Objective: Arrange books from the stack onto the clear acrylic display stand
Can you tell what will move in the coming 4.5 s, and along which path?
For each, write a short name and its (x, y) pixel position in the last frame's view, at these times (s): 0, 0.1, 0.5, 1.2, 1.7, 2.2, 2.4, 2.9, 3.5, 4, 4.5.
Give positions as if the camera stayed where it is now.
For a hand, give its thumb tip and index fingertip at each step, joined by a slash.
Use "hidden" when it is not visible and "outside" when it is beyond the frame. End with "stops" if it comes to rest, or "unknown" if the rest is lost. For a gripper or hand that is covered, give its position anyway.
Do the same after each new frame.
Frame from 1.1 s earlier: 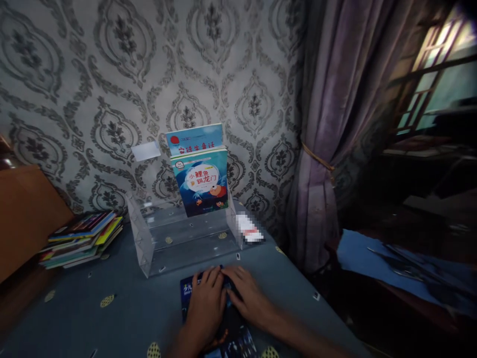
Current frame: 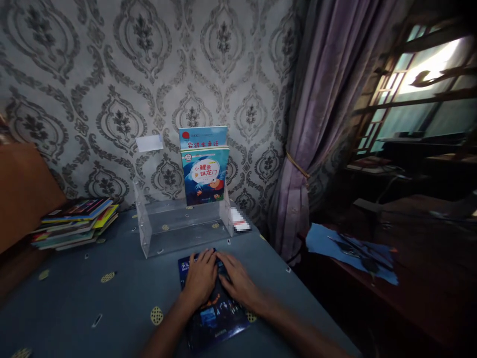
dark blue book with white Chinese title: (209, 296) (209, 295) (205, 299) (206, 297) (206, 293) (207, 295) (210, 295) (207, 292) (207, 291) (213, 281) (218, 270)
left hand: (212, 265)/(217, 254) (211, 265)/(218, 254) (211, 266)/(217, 254) (212, 265)/(218, 255) (209, 267)/(214, 256) (193, 255)/(199, 252) (191, 254)/(197, 251) (175, 251)/(179, 250) (182, 247)/(180, 247) (189, 247)/(190, 248) (205, 260)/(205, 253)
right hand: (222, 277)/(213, 254) (221, 285)/(213, 257) (217, 289)/(211, 262) (219, 304)/(213, 277) (218, 318)/(211, 284) (216, 298)/(211, 273) (210, 275)/(205, 257) (209, 268)/(207, 253) (211, 268)/(208, 252) (216, 255)/(217, 237) (224, 243)/(222, 242)

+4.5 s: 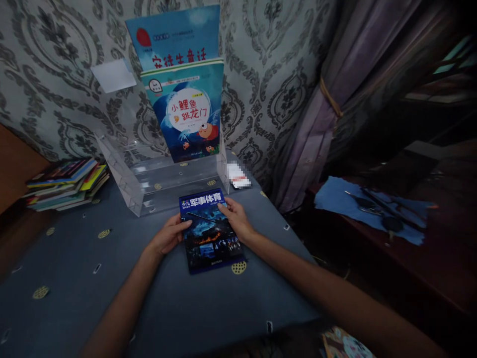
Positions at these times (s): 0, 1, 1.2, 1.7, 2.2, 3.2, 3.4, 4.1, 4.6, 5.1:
dark blue book with white Chinese title: (209, 230) (210, 228) (209, 225) (203, 217) (205, 201) (209, 186) (211, 188) (220, 191) (215, 195) (210, 172)
left hand: (193, 221)/(197, 213) (197, 237)/(200, 229) (196, 232)/(200, 225) (194, 231)/(194, 223) (198, 218)/(197, 212) (195, 198)/(193, 197) (194, 197)/(194, 198) (195, 194)/(200, 193) (190, 197)/(197, 191) (188, 179)/(191, 178)
right hand: (215, 203)/(215, 202) (217, 203)/(215, 200) (218, 203)/(215, 200) (221, 212)/(216, 211) (227, 203)/(221, 203) (224, 189)/(224, 190) (227, 188)/(225, 190) (232, 189)/(228, 182) (229, 193)/(224, 180) (224, 170)/(220, 166)

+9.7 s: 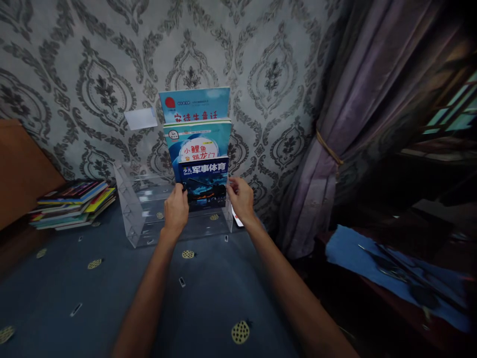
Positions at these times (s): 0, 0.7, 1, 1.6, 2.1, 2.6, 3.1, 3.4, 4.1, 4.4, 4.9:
black book with pink trim: (72, 190) (72, 190) (72, 190) (72, 190) (72, 190) (72, 190) (68, 192) (72, 191) (70, 196) (66, 196) (61, 204)
left hand: (184, 191)/(186, 192) (183, 190)/(184, 190) (181, 189)/(182, 184) (177, 192)/(181, 184) (174, 194)/(182, 187) (119, 191)/(124, 184) (90, 202)/(85, 195) (94, 195)/(85, 189) (74, 209)/(73, 204) (65, 214)/(72, 206) (73, 222)/(70, 206)
right hand: (227, 185)/(226, 181) (227, 183)/(226, 182) (230, 180)/(227, 178) (236, 176)/(230, 175) (239, 174)/(233, 173) (188, 210)/(185, 219) (157, 277)/(163, 286) stops

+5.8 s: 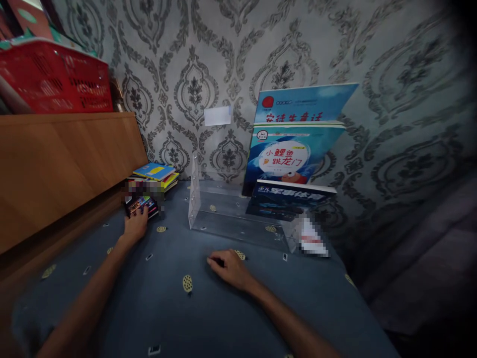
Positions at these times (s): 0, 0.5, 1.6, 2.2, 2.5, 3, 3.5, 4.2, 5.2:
black book with pink trim: (141, 207) (144, 227) (150, 249) (162, 272) (178, 285) (222, 301) (257, 308) (269, 312) (273, 313)
left hand: (141, 222)/(146, 208) (148, 229)/(148, 223) (154, 229)/(154, 222) (170, 246)/(172, 235) (186, 257)/(189, 244) (227, 270)/(229, 254) (258, 275)/(256, 258) (240, 258)/(246, 259) (241, 261)/(245, 260)
right hand: (209, 260)/(213, 271) (208, 260)/(213, 271) (208, 265)/(211, 273) (224, 270)/(221, 266) (247, 273)/(241, 261) (259, 275)/(250, 265) (282, 268)/(269, 257) (273, 279)/(261, 268) (286, 269)/(274, 261)

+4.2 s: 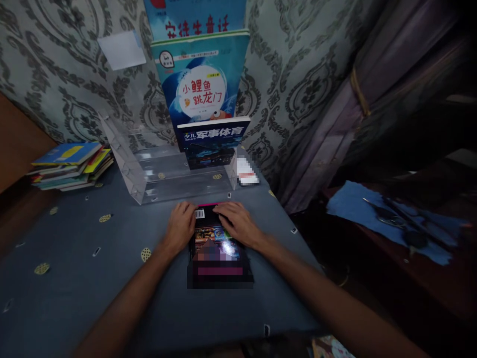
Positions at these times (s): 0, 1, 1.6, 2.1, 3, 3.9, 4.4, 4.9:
black book with pink trim: (217, 242) (220, 242) (219, 238) (216, 234) (214, 233) (211, 232) (198, 238) (198, 238)
left hand: (193, 212)/(199, 210) (194, 213)/(199, 211) (192, 212)/(197, 209) (194, 206)/(199, 204) (213, 207)/(226, 197) (214, 208)/(227, 201) (233, 223)/(222, 212) (232, 220)/(223, 220)
right hand: (221, 216)/(210, 212) (230, 204)/(221, 201) (231, 205)/(224, 202) (234, 201)/(226, 198) (235, 201)/(227, 195) (232, 202)/(223, 194) (235, 195)/(231, 203) (237, 193)/(232, 199)

